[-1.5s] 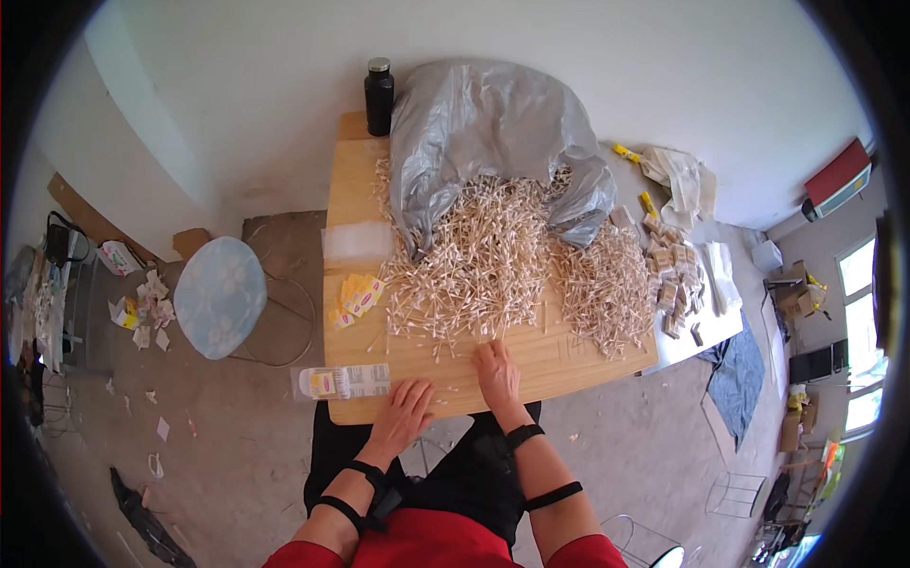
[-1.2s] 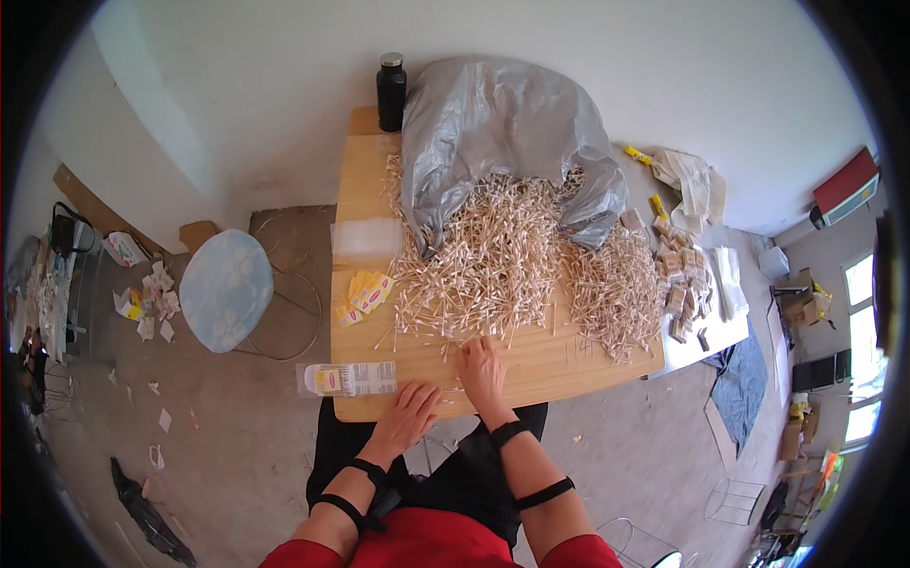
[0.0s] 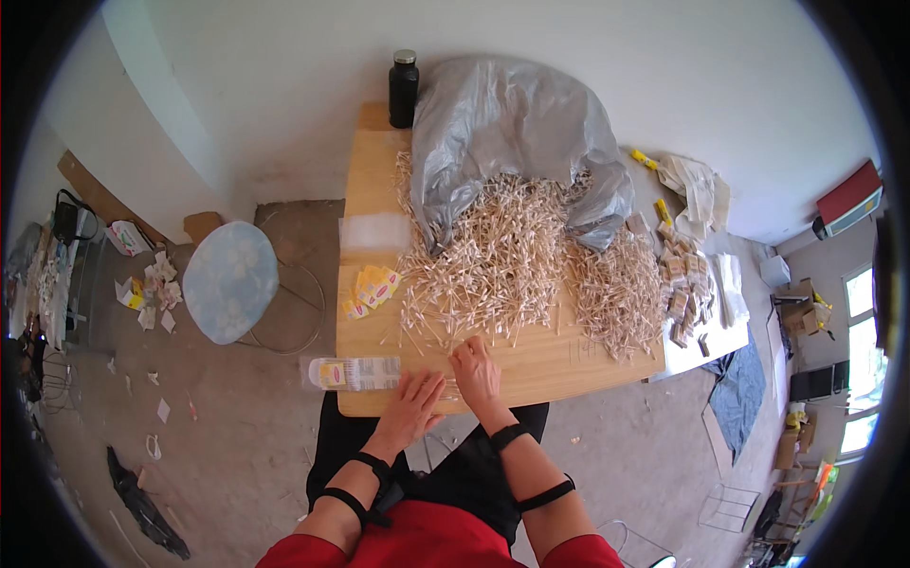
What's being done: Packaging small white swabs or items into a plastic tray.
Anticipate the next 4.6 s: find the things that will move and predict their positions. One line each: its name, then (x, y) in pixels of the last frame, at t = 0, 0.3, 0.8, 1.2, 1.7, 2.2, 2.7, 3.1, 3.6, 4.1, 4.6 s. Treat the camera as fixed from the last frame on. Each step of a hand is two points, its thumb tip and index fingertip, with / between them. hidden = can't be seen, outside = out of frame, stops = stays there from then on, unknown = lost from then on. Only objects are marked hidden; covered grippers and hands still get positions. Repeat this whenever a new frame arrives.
right hand: (452, 357)/(455, 355) (420, 353)/(424, 353) (419, 359)/(421, 356) (438, 361)/(439, 359) (453, 377)/(454, 376) (407, 362)/(411, 360) (444, 344)/(449, 343) (449, 360)/(453, 361) (457, 373)/(459, 373) (443, 352)/(450, 351) (451, 348)/(454, 347)

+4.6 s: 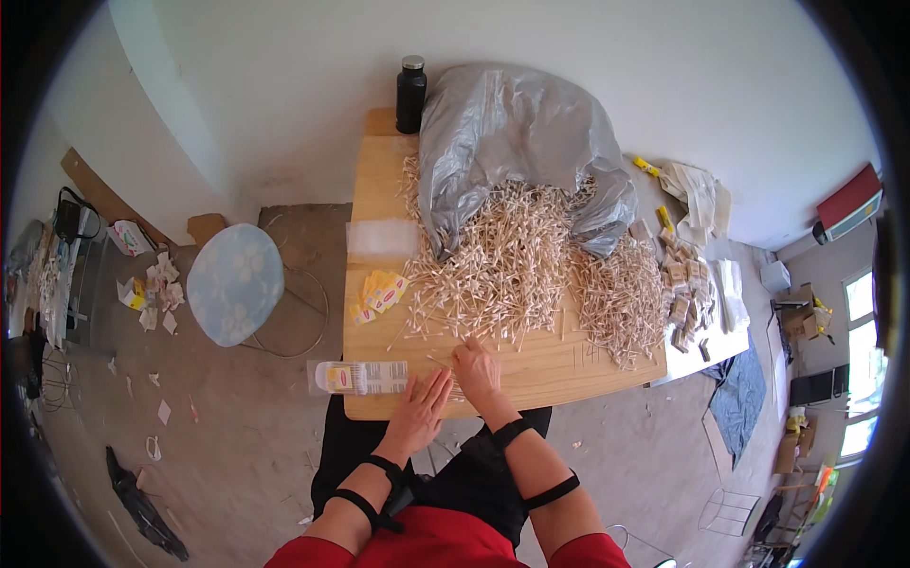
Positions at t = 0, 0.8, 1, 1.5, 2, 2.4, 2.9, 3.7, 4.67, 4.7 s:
right hand: (455, 352)/(458, 351) (479, 364)/(481, 363) (476, 361)/(481, 363) (466, 366)/(466, 364) (470, 381)/(463, 368) (482, 400)/(482, 386) (450, 405)/(464, 373) (469, 394)/(475, 370) (475, 384)/(474, 365) (473, 382)/(472, 364)

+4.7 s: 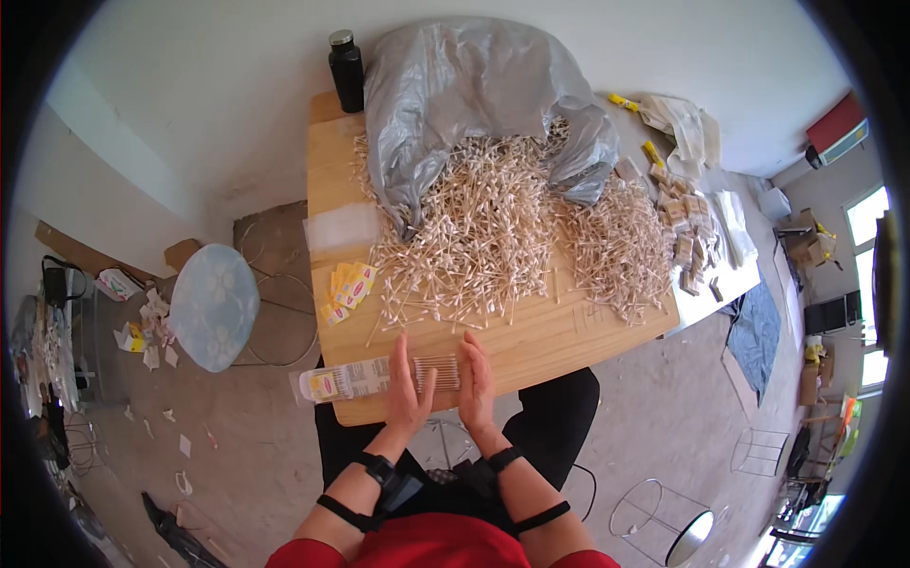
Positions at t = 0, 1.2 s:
small bunch of cotton swabs: (437, 372) (394, 375)
left hand: (442, 377)/(411, 336) (397, 416)/(371, 381)
right hand: (467, 365)/(462, 345) (424, 403)/(417, 369)

